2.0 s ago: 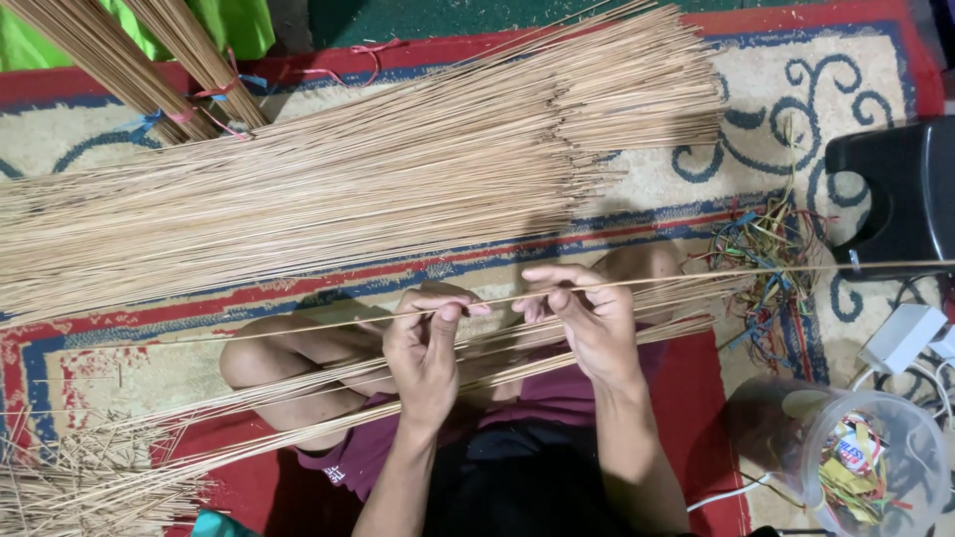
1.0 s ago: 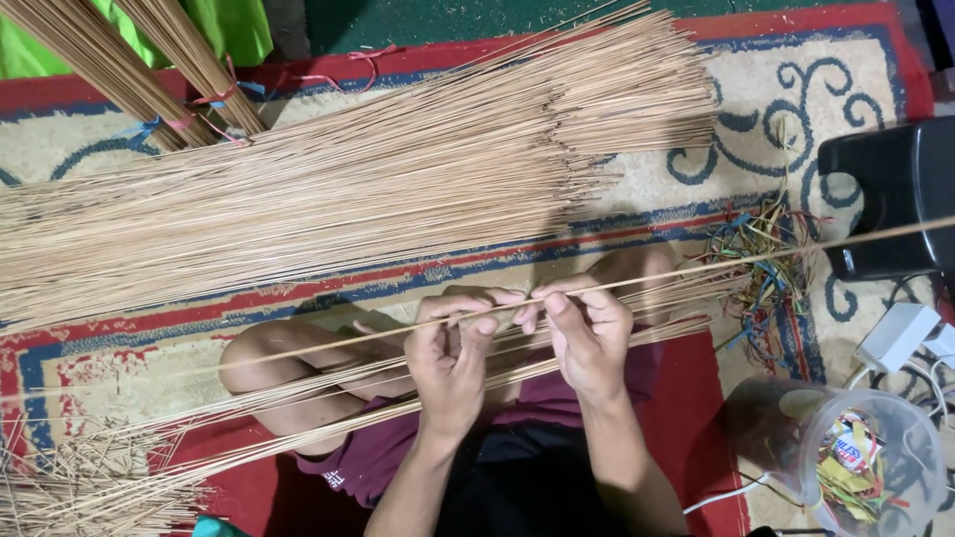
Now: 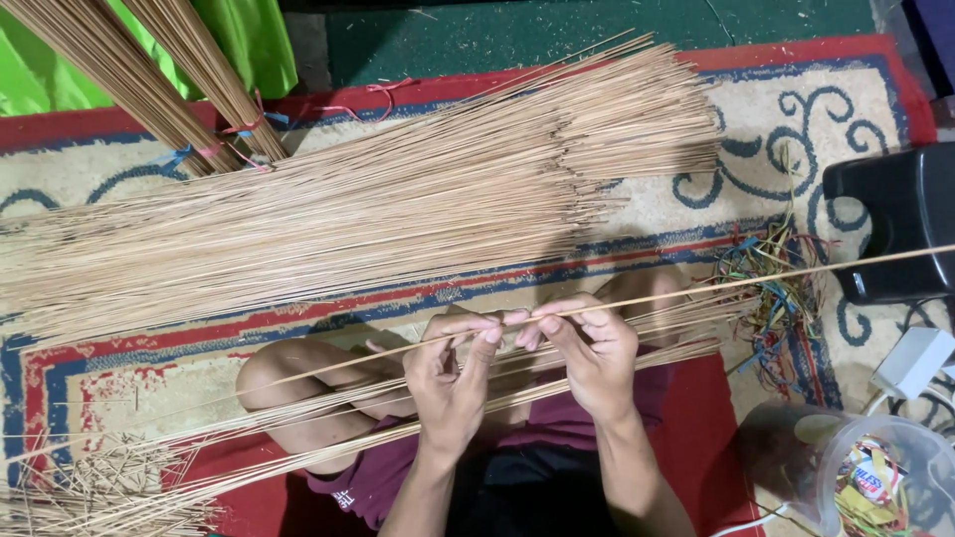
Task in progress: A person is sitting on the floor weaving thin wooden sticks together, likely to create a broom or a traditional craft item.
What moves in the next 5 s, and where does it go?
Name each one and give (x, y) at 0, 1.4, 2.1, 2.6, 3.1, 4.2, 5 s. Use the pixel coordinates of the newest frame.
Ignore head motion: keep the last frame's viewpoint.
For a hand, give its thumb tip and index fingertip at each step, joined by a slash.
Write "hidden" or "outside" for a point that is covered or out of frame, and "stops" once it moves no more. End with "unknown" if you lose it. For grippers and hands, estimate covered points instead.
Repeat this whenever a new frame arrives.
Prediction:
single thin wooden stick: (492, 328) (493, 341) (471, 333) (468, 331) (466, 316) (454, 322) (450, 303)
left hand: (499, 334)/(492, 321) (469, 352)/(433, 339) (476, 331)/(474, 323) (464, 326)/(474, 328) (454, 328)/(469, 330) (432, 326)/(447, 330) (382, 313)/(403, 311)
right hand: (544, 327)/(537, 311) (562, 302)/(555, 302) (560, 289)/(545, 291) (553, 283)/(537, 291) (559, 280)/(537, 287) (488, 318)/(478, 327) (541, 279)/(520, 276)

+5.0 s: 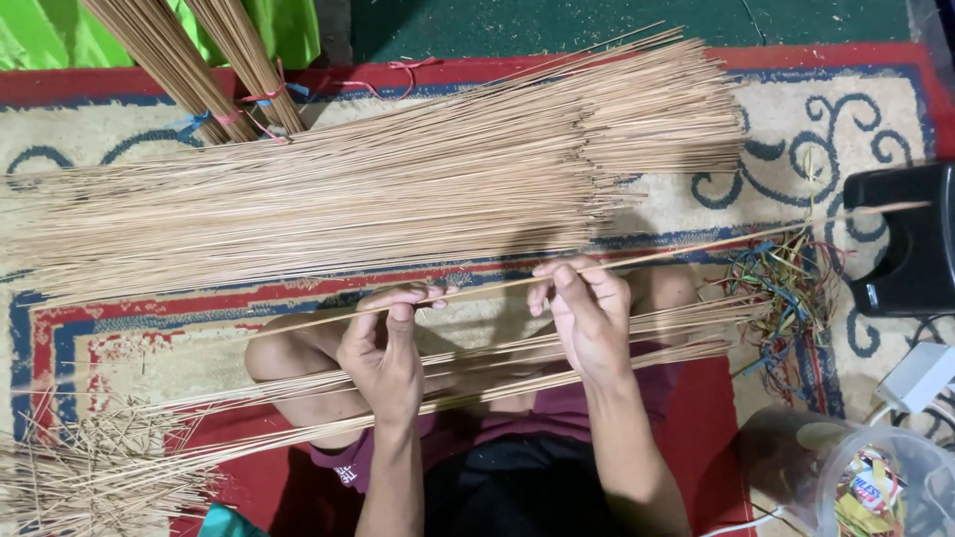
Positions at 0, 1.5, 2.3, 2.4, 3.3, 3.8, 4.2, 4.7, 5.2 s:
single thin wooden stick: (470, 291) (467, 308) (483, 304) (483, 307) (487, 305) (458, 301) (480, 302) (488, 309) (479, 301)
left hand: (404, 295)/(423, 295) (484, 301)/(497, 307) (477, 302)/(492, 301) (478, 306)/(489, 315) (459, 302)/(483, 301) (422, 296)/(451, 300) (437, 298)/(468, 318) (492, 302)/(513, 299) (475, 299)/(492, 301)
right hand: (563, 274)/(541, 269) (578, 297)/(565, 287) (574, 291)/(559, 274) (578, 288)/(565, 269) (534, 305)/(524, 316) (572, 322)/(546, 239) (568, 298)/(546, 291) (553, 317)/(549, 304) (552, 309)/(549, 303)

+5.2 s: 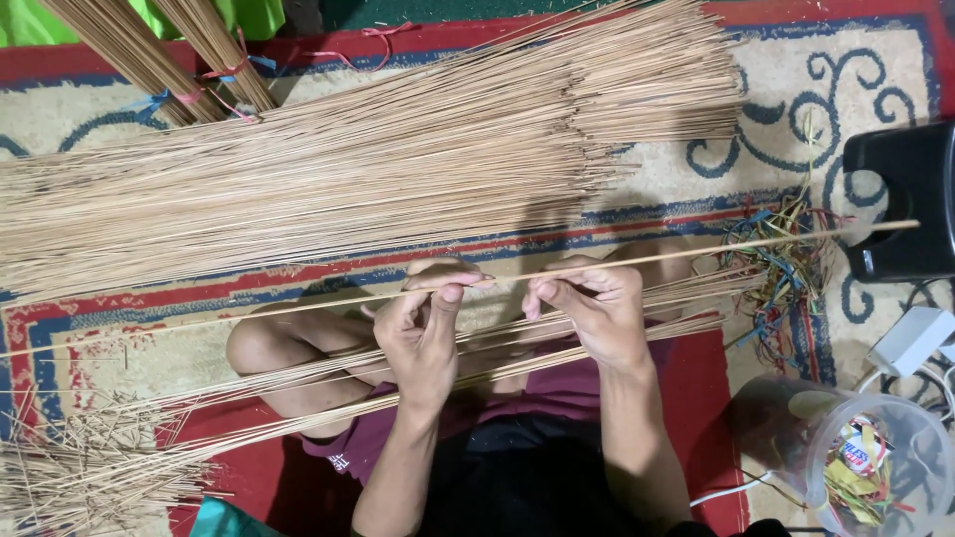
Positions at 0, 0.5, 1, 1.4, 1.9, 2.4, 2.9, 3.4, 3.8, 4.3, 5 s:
single thin wooden stick: (463, 283) (469, 286) (463, 297) (466, 285) (470, 286) (468, 277) (456, 287) (447, 287) (441, 280) (421, 290) (422, 290)
left hand: (458, 283)/(476, 283) (454, 283)/(473, 283) (461, 292)/(485, 291) (455, 288)/(464, 284) (463, 278)/(492, 287) (452, 274)/(470, 288) (480, 280)/(493, 280) (471, 279)/(453, 269) (458, 269)/(442, 264) (433, 276)/(461, 267) (440, 281)/(446, 274)
right hand: (540, 288)/(537, 282) (526, 300)/(523, 249) (527, 274)/(512, 289) (551, 268)/(523, 249) (549, 275)/(535, 258) (546, 268)/(551, 234) (553, 266)/(547, 238) (540, 272)/(536, 248) (555, 262)/(542, 250) (568, 265)/(560, 241) (560, 267)/(544, 260)

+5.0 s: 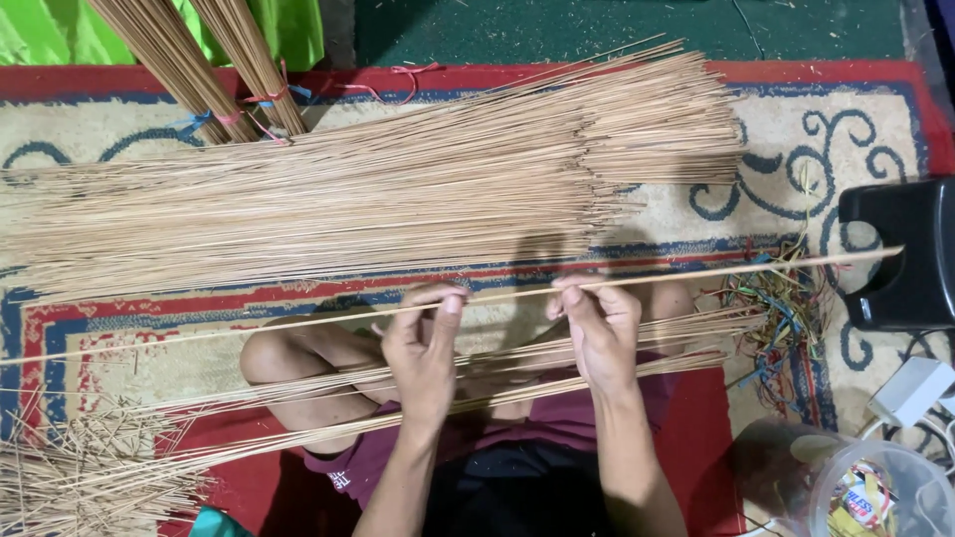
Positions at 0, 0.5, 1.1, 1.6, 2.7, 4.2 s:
single thin wooden stick: (440, 304) (427, 311) (412, 299) (385, 299) (348, 326) (326, 301)
left hand: (458, 296)/(464, 290) (470, 299)/(480, 295) (467, 294)/(473, 292) (468, 288)/(464, 284) (493, 298)/(486, 290) (472, 289)/(459, 281)
right hand: (572, 289)/(556, 283) (563, 293)/(570, 262) (553, 296)/(548, 278) (571, 283)/(565, 268) (602, 272)/(590, 276) (588, 296)/(575, 280)

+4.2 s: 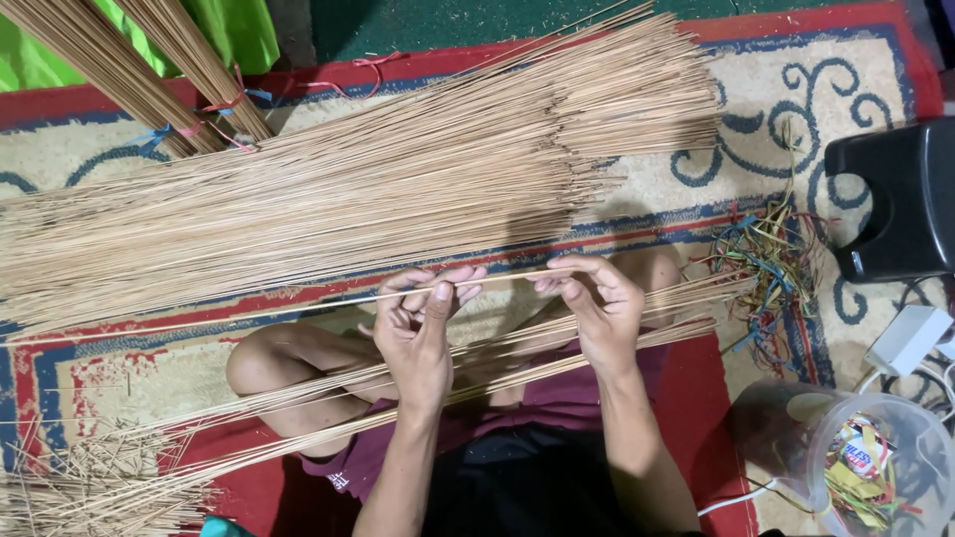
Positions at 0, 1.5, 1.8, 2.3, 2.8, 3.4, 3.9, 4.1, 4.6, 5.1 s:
single thin wooden stick: (291, 309) (400, 355) (422, 340) hidden hidden hidden hidden hidden hidden hidden
small bunch of thin wooden sticks: (373, 374) (373, 374) (373, 374) (448, 350) (413, 348) (406, 348) stops
right hand: (561, 278)/(549, 262) (600, 309)/(599, 308) (622, 305)/(625, 300) (606, 314)/(604, 287) (562, 326)/(561, 321) (558, 320)/(553, 314) stops

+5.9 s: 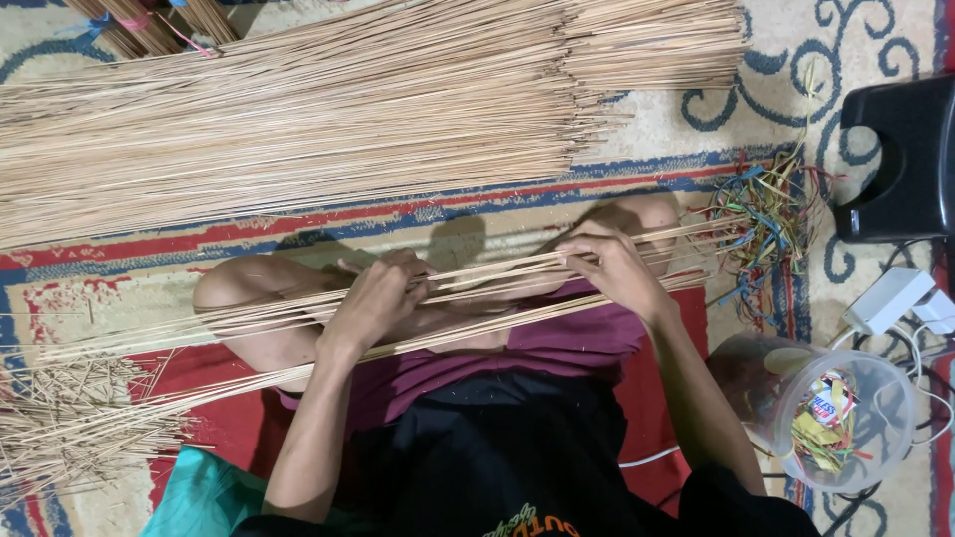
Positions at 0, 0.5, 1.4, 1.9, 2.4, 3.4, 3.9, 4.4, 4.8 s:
left hand: (422, 290)/(422, 288) (425, 277)/(423, 281) (416, 277)/(421, 279) (426, 299)/(427, 282) (430, 309)/(430, 280) (422, 296)/(430, 277) (423, 306)/(431, 277) (429, 311)/(430, 275) (423, 298)/(433, 268)

